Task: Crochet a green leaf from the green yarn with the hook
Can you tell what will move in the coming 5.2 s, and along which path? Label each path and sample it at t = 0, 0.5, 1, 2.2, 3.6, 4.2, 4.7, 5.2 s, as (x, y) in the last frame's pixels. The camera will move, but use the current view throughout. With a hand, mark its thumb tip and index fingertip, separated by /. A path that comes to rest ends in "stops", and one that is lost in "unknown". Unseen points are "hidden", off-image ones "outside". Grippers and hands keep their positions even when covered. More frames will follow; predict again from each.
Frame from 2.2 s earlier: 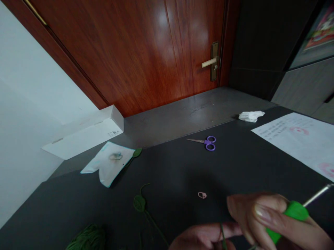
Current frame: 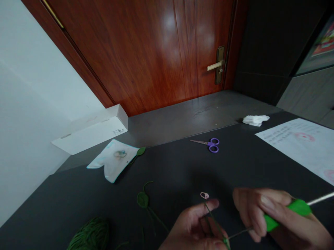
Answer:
green-handled crochet hook: (282, 216) (249, 206) (245, 197) (256, 217) (267, 210) (263, 210) (265, 213) (284, 242)
green crochet leaf in progress: (226, 244) (222, 235) (224, 235) (223, 230) (234, 227) (235, 233) (233, 231) (229, 238)
left hand: outside/(219, 204) (218, 225)/(188, 184) (223, 233)/(186, 183) (227, 239)/(191, 181) (149, 192)/(148, 172) (171, 195)/(187, 185) (223, 227)/(216, 197) (225, 233)/(212, 194)
right hand: (255, 196)/(259, 240) (230, 187)/(230, 221) (227, 180)/(231, 212) (232, 236)/(236, 224) (232, 221)/(248, 213) (232, 224)/(248, 218) (230, 221)/(246, 220) (250, 227)/(242, 238)

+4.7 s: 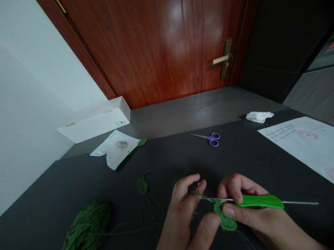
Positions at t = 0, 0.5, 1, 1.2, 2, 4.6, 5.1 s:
green-handled crochet hook: (258, 201) (274, 227) (261, 209) (257, 203) (284, 224) (248, 236) (242, 232)
green crochet leaf in progress: (226, 216) (222, 223) (221, 223) (224, 227) (224, 231) (216, 228) (213, 228)
left hand: (216, 212)/(211, 187) (218, 218)/(208, 183) (218, 218)/(204, 180) (221, 222)/(203, 181) (222, 227)/(205, 183) (215, 224)/(203, 175) (212, 219)/(204, 182)
right hand: (224, 207)/(239, 208) (243, 213)/(234, 223) unknown

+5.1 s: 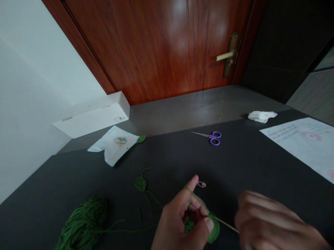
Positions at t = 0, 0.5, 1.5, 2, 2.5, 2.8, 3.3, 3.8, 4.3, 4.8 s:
green-handled crochet hook: (245, 235) (282, 213) (271, 224) (281, 235) (294, 247) (291, 215) (261, 210) (250, 199) (260, 215) (252, 211)
green crochet leaf in progress: (213, 228) (220, 237) (217, 228) (224, 241) (227, 246) (227, 246) (217, 231) (218, 226) (220, 225) (221, 234)
left hand: (213, 219)/(204, 181) (220, 236)/(212, 185) (221, 216)/(196, 174) outside/(215, 191) outside/(232, 217) outside/(236, 217) (219, 220)/(190, 175) (216, 216)/(190, 174) (219, 219)/(192, 173) (190, 183)/(192, 175)
right hand: (266, 249)/outside (245, 188)/(253, 237) (240, 209)/(232, 240) unknown

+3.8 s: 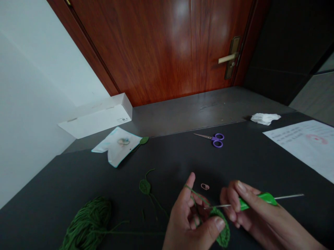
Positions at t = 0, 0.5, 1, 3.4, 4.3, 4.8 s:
green-handled crochet hook: (255, 201) (265, 217) (257, 214) (272, 212) (261, 192) (267, 187)
green crochet leaf in progress: (222, 228) (224, 228) (226, 236) (236, 226) (234, 223) (244, 244)
left hand: (221, 218)/(193, 176) (223, 222)/(195, 174) (193, 184)/(195, 177) (246, 218)/(225, 179) (247, 219)/(222, 177) (264, 249)/(245, 196)
right hand: (234, 182)/(236, 215) (232, 237)/(244, 225) (239, 248)/(245, 226) (286, 210)/(265, 215) (245, 175)/(249, 202) (247, 169)/(266, 210)

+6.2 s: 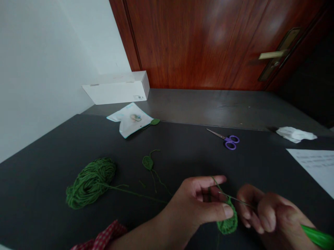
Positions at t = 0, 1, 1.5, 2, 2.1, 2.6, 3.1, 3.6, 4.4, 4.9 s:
green-handled crochet hook: (308, 233) (299, 238) (308, 234) (318, 229) (308, 220) (287, 218) (283, 201) (303, 209) (298, 211) (282, 201)
green crochet leaf in progress: (228, 219) (226, 216) (231, 240) (240, 241) (239, 241) (230, 222) (233, 232) (231, 234) (230, 233) (227, 227)
left hand: (246, 216)/(228, 179) (235, 211)/(219, 176) outside/(241, 198) outside/(255, 217) outside/(254, 216) (243, 220)/(219, 175) (248, 233)/(225, 183) (249, 233)/(227, 186) (248, 231)/(229, 186) (243, 225)/(234, 205)
right hand: (286, 212)/(268, 236) (267, 216)/(253, 242) unknown

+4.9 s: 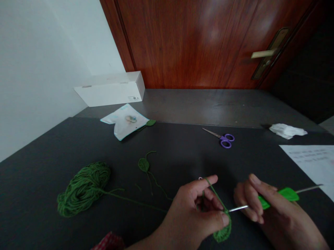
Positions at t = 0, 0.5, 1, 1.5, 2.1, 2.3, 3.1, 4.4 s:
green-handled crochet hook: (275, 199) (263, 195) (279, 206) (272, 199) (273, 199) (281, 203) (284, 209) (265, 197)
green crochet leaf in progress: (223, 228) (222, 225) (219, 222) (219, 219) (219, 219) (219, 219) (217, 219) (215, 214)
left hand: (238, 224)/(230, 204) (237, 221)/(225, 185) (231, 216)/(216, 176) (227, 211)/(213, 174) (230, 213)/(213, 175) (231, 212)/(215, 175) (227, 211)/(216, 175) (221, 204)/(212, 171)
right hand: (249, 177)/(258, 218) (242, 174)/(252, 208) (257, 182)/(256, 220) (250, 178)/(255, 215) (249, 176)/(254, 211) (255, 178)/(258, 218) (256, 184)/(258, 226) (244, 175)/(248, 207)

